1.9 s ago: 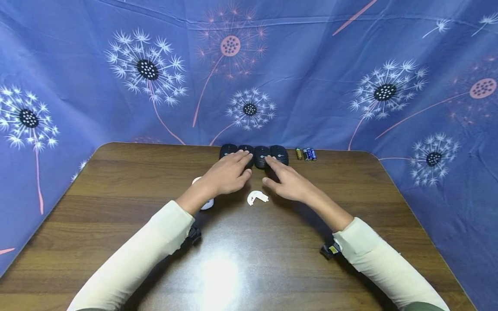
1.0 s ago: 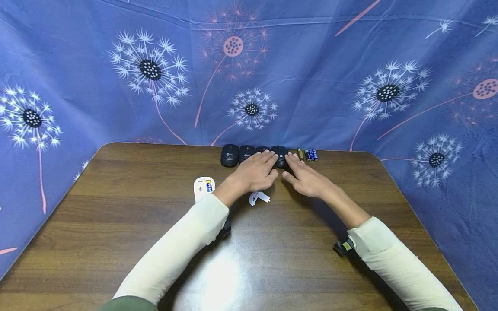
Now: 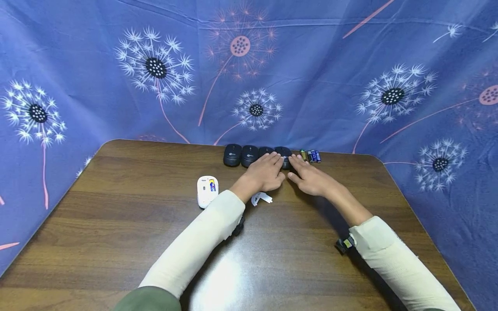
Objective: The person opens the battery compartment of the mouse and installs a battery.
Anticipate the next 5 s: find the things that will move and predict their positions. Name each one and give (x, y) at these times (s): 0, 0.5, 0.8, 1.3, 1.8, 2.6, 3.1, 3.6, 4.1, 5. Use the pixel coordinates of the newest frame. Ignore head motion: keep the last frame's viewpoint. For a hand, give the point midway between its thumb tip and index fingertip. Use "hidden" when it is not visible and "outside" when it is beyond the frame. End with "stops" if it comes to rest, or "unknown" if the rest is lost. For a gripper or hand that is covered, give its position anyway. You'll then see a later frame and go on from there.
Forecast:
black wireless mouse: (284, 157) (288, 162) (290, 166) (294, 174) (294, 176) (293, 176) (294, 172) (295, 174) (293, 178) (290, 181)
left hand: (288, 165) (293, 169) (294, 174) (294, 184) (299, 174) (295, 177) (295, 171) stops
right hand: (294, 165) (299, 171) (301, 176) (305, 185) (307, 176) (302, 177) (304, 173) (304, 172) stops

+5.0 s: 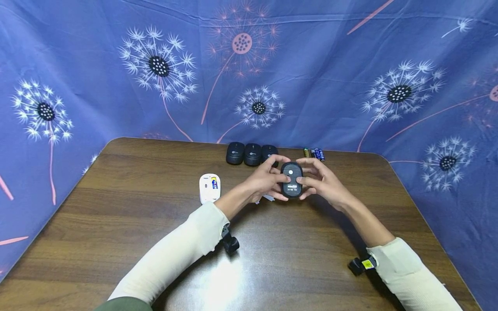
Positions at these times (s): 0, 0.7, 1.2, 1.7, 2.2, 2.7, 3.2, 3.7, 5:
black battery cover: (294, 167) (294, 166) (298, 161) (311, 167) (318, 182) (321, 186) stops
right hand: (302, 171) (301, 171) (304, 163) (319, 164) (327, 181) (332, 189) (333, 186) (337, 177) (332, 159)

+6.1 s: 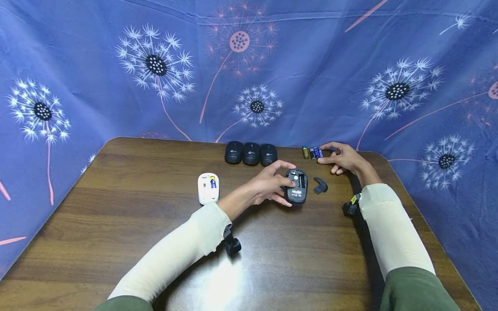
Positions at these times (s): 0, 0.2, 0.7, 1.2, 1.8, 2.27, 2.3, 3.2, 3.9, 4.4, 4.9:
blue AA battery: (321, 153) (322, 154) (331, 152) (337, 152) (339, 152) (332, 154) (331, 154) (302, 162) (292, 169) (292, 175) (294, 179)
left hand: (300, 177) (300, 176) (297, 177) (292, 176) stops
right hand: (325, 154) (328, 154) (336, 150) (339, 150) (339, 153) (332, 155) (331, 155) (303, 164) (294, 170) (298, 169) (297, 174)

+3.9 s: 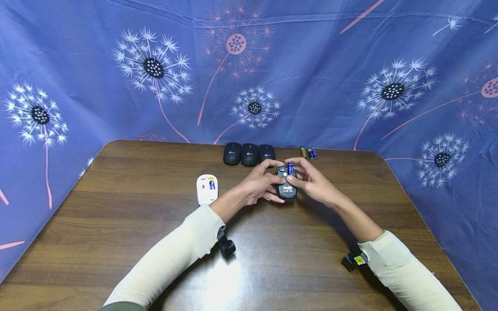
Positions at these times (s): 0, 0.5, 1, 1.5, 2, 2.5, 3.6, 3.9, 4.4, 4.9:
black wireless mouse: (287, 183) (287, 184) (288, 185) (289, 185) (287, 186) (291, 198) (300, 202) stops
blue AA battery: (290, 169) (291, 176) (292, 179) (293, 180) (291, 180) (293, 192) (301, 196) stops
left hand: (289, 173) (289, 174) (291, 175) (292, 175) (289, 176) (291, 190) (296, 197) (293, 191) (286, 171) (277, 165)
right hand: (292, 170) (296, 169) (295, 174) (294, 174) (294, 175) (297, 187) (305, 191) (306, 188) (303, 170) (291, 164)

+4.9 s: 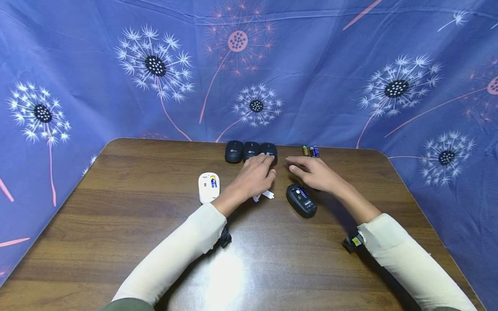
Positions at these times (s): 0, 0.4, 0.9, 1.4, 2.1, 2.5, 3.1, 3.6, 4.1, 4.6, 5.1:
black wireless mouse: (269, 152) (269, 152) (268, 153) (270, 154) (274, 155) (278, 156) (285, 158) stops
left hand: (279, 163) (277, 162) (276, 162) (276, 163) (280, 164) (284, 164) (289, 166) (286, 160) (285, 162) (285, 160) (287, 156)
right hand: (293, 162) (284, 161) (279, 161) (279, 161) (285, 162) (289, 163) (296, 165) (297, 160) (293, 160) (294, 158) (297, 156)

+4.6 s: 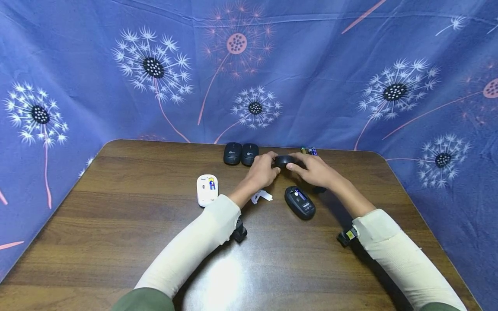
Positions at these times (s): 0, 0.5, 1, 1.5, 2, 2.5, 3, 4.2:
black battery cover: hidden hidden (289, 150) (289, 153) (289, 154) (289, 149) (299, 141) (337, 173)
left hand: (283, 162) (285, 158) (291, 152) (290, 154) stops
right hand: (293, 160) (295, 158) (297, 157) (294, 153) (294, 158) (294, 151) (305, 143) (344, 174)

